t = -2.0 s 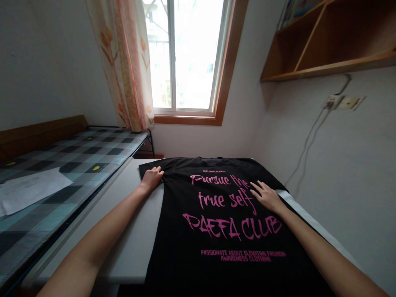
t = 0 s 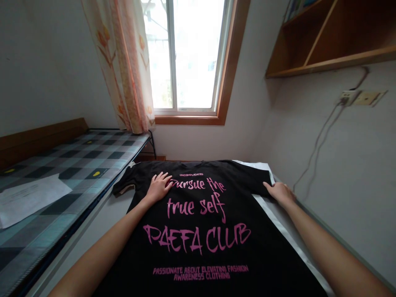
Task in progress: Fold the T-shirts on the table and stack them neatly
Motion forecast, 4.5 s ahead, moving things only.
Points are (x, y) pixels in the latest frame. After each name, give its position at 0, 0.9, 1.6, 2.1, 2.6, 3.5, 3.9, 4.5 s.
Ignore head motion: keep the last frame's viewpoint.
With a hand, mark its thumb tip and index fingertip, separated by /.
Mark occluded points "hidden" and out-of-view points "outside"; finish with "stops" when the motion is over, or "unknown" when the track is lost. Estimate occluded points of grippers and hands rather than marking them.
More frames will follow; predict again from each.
white T-shirt: (272, 214) hidden (256, 163) (257, 191) stops

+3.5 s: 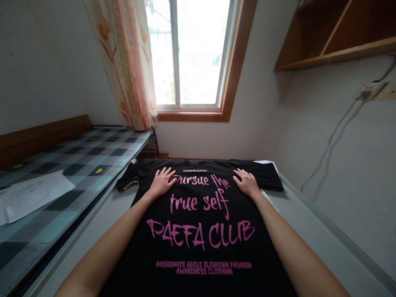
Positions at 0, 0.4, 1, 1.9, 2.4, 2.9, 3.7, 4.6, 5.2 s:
black T-shirt with pink lettering: (199, 218) (200, 217) (198, 219) (197, 222) (191, 226) (191, 225) (195, 206) (188, 221) (185, 212)
white T-shirt: (265, 194) (265, 194) (266, 194) (293, 271) (285, 284) (282, 263) (247, 255) (245, 274) (240, 259)
left hand: (176, 179)/(175, 171) (177, 179)/(175, 172) (180, 187)/(173, 179) (182, 190)/(178, 177) (177, 183)/(175, 179) (182, 216)/(174, 197) (185, 185)/(184, 173) (169, 201)/(169, 189) unknown
right hand: (234, 177)/(233, 171) (229, 179)/(229, 172) (229, 178)/(229, 173) (235, 187)/(237, 180) (240, 204)/(243, 192) (235, 187)/(230, 178) (242, 183)/(239, 175) (243, 194)/(243, 188) (240, 174)/(245, 169)

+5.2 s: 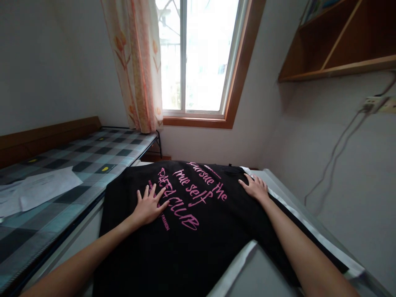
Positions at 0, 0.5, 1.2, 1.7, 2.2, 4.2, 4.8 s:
black T-shirt with pink lettering: (184, 214) (185, 205) (186, 220) (186, 220) (193, 206) stops
white T-shirt: (236, 266) (203, 266) outside outside (164, 252) (170, 252) (170, 252)
right hand: (240, 180)/(245, 175) (251, 180)/(252, 177) (277, 221)/(278, 217) (234, 205)/(232, 192) (223, 189)/(225, 181) (290, 196)/(295, 202) (291, 197)/(296, 202)

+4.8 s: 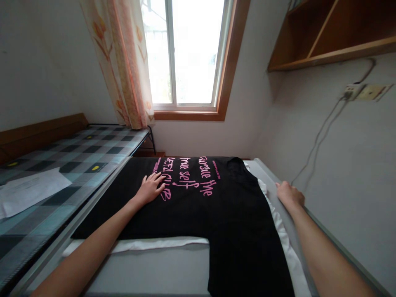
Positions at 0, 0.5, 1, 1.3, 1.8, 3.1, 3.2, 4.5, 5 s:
black T-shirt with pink lettering: (186, 198) (187, 197) (187, 197) (187, 197) (187, 197) (188, 196) (187, 196) (188, 196) (188, 189)
white T-shirt: (164, 243) (164, 243) (164, 243) (164, 243) (167, 240) (168, 240) (168, 240) (169, 239) (171, 220)
left hand: (164, 184)/(165, 177) (165, 184)/(166, 177) (165, 184)/(166, 177) (168, 183)/(167, 178) (170, 182)/(167, 177) (169, 182)/(164, 174) (169, 183)/(164, 175) (175, 187)/(160, 178) (171, 179)/(161, 171)

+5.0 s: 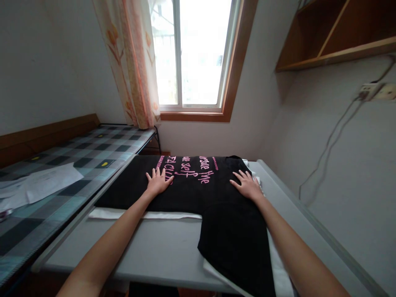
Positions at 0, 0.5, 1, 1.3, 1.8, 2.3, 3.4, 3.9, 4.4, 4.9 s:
left hand: (173, 176)/(164, 169) (180, 183)/(178, 174) unknown

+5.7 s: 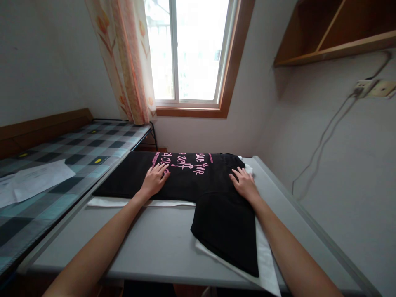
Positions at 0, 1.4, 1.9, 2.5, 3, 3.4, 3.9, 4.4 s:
black T-shirt with pink lettering: (184, 179) (176, 174) stops
left hand: (169, 174)/(169, 166) (197, 174)/(197, 172) (196, 179)/(197, 177) (197, 183)/(197, 175) (195, 182)/(194, 178) (193, 184)/(199, 179) (199, 189)/(203, 181) (200, 194)/(203, 180)
right hand: (230, 176)/(232, 171) (250, 166)/(242, 171) (231, 177)/(232, 176) (231, 177)/(226, 176) (215, 169)/(213, 167) (215, 167)/(212, 164) (236, 173)/(236, 179) (238, 178)/(240, 182)

